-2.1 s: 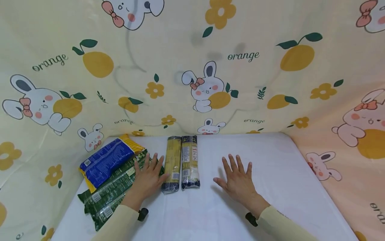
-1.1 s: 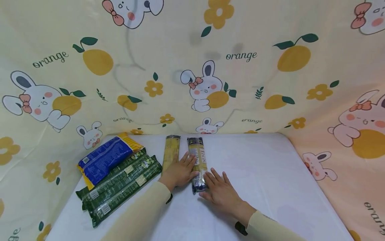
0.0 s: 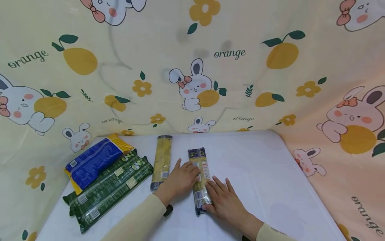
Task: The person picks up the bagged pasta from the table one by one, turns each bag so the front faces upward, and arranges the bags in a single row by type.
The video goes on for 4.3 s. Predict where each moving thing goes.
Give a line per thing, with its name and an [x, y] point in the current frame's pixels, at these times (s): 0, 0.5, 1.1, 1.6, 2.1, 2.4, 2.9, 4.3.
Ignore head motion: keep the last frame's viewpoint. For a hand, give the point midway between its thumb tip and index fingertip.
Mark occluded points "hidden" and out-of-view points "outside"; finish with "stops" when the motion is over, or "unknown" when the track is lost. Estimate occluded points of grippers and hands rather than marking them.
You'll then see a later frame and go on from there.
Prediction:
gold spaghetti bag with dark ends: [200, 180] [201, 180] [201, 179] [201, 178] [200, 172] [199, 171] [200, 164] [193, 162]
left hand: [203, 173] [204, 151] [208, 151] [205, 147] [199, 136] [199, 134] [202, 129] [188, 130]
right hand: [208, 194] [208, 194] [209, 194] [208, 195] [214, 193] [215, 199] [212, 193] [209, 188]

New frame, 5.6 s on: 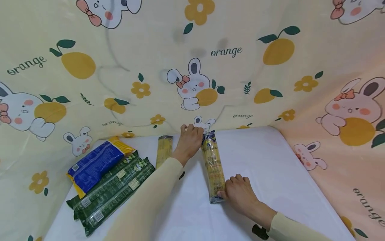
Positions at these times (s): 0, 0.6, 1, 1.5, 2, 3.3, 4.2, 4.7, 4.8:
gold spaghetti bag with dark ends: [213, 167] [215, 170] [215, 170] [213, 172] [213, 170] [241, 156] [258, 158] stops
left hand: [202, 133] [205, 136] [205, 139] [215, 167] [217, 172] [163, 159] [164, 160] [168, 160] [169, 161]
right hand: [227, 193] [230, 194] [230, 193] [226, 181] [221, 178] [246, 164] [263, 164] stops

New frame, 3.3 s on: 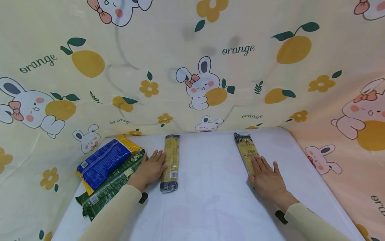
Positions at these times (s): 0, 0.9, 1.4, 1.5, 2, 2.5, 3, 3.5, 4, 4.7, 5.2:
gold spaghetti bag with dark ends: [250, 158] [268, 160] [268, 160] [268, 159] [272, 164] stops
La Sicilia spaghetti bag with navy label: [170, 163] [170, 163] [172, 162] [173, 164] [185, 169] [199, 184] [198, 184] [199, 183] [199, 182] [200, 172] [201, 170]
left hand: [170, 159] [171, 159] [175, 160] [176, 161] [189, 166] [201, 180] [199, 165] [202, 150] [203, 150] [203, 134] [201, 131]
right hand: [254, 166] [273, 167] [273, 167] [272, 167] [258, 163] [225, 175] [211, 201] [212, 205] [212, 206] [214, 198] [213, 193]

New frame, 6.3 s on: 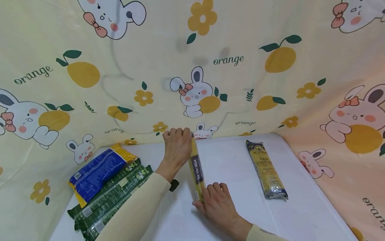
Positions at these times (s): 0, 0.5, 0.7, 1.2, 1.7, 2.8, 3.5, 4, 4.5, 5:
La Sicilia spaghetti bag with navy label: [197, 169] [193, 172] [192, 172] [193, 175] [198, 185] [201, 187] [202, 184] [212, 179] [220, 176] [238, 173]
left hand: [192, 135] [186, 137] [185, 138] [185, 140] [189, 150] [196, 168] [204, 186] [214, 181] [184, 175] [143, 179]
right hand: [205, 199] [210, 197] [207, 197] [206, 202] [212, 209] [212, 204] [203, 193] [212, 187] [221, 182] [240, 180]

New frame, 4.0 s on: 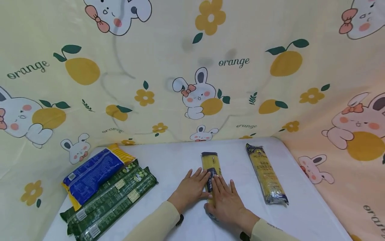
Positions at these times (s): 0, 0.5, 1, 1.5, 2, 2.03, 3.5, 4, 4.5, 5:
La Sicilia spaghetti bag with navy label: [212, 182] [221, 180] [239, 177] [240, 176] stops
green Olivoila spaghetti bag: [117, 204] [117, 204] [117, 204] [120, 205] [120, 205] [120, 205] [194, 195] stops
left hand: [214, 184] [183, 178] [141, 181] [126, 191] [128, 195] [129, 195] [201, 182] [195, 183] [195, 179] [195, 161]
right hand: [212, 191] [221, 186] [240, 184] stops

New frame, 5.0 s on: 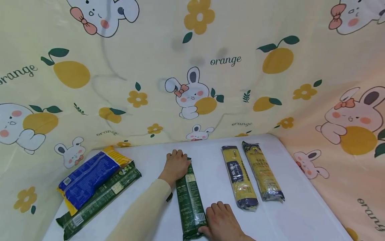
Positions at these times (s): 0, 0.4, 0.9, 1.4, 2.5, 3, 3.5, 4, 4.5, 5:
green Olivoila spaghetti bag: [190, 197] [190, 197] [190, 194] [189, 186] [192, 179] [184, 181] [178, 182] [184, 183] [194, 188] [196, 189]
left hand: [191, 160] [192, 159] [189, 151] [192, 143] [192, 138] [181, 142] [173, 146] [176, 146] [188, 151] [189, 152]
right hand: [207, 224] [207, 224] [207, 224] [205, 215] [203, 209] [198, 208] [190, 204] [199, 207] [209, 211] [210, 210]

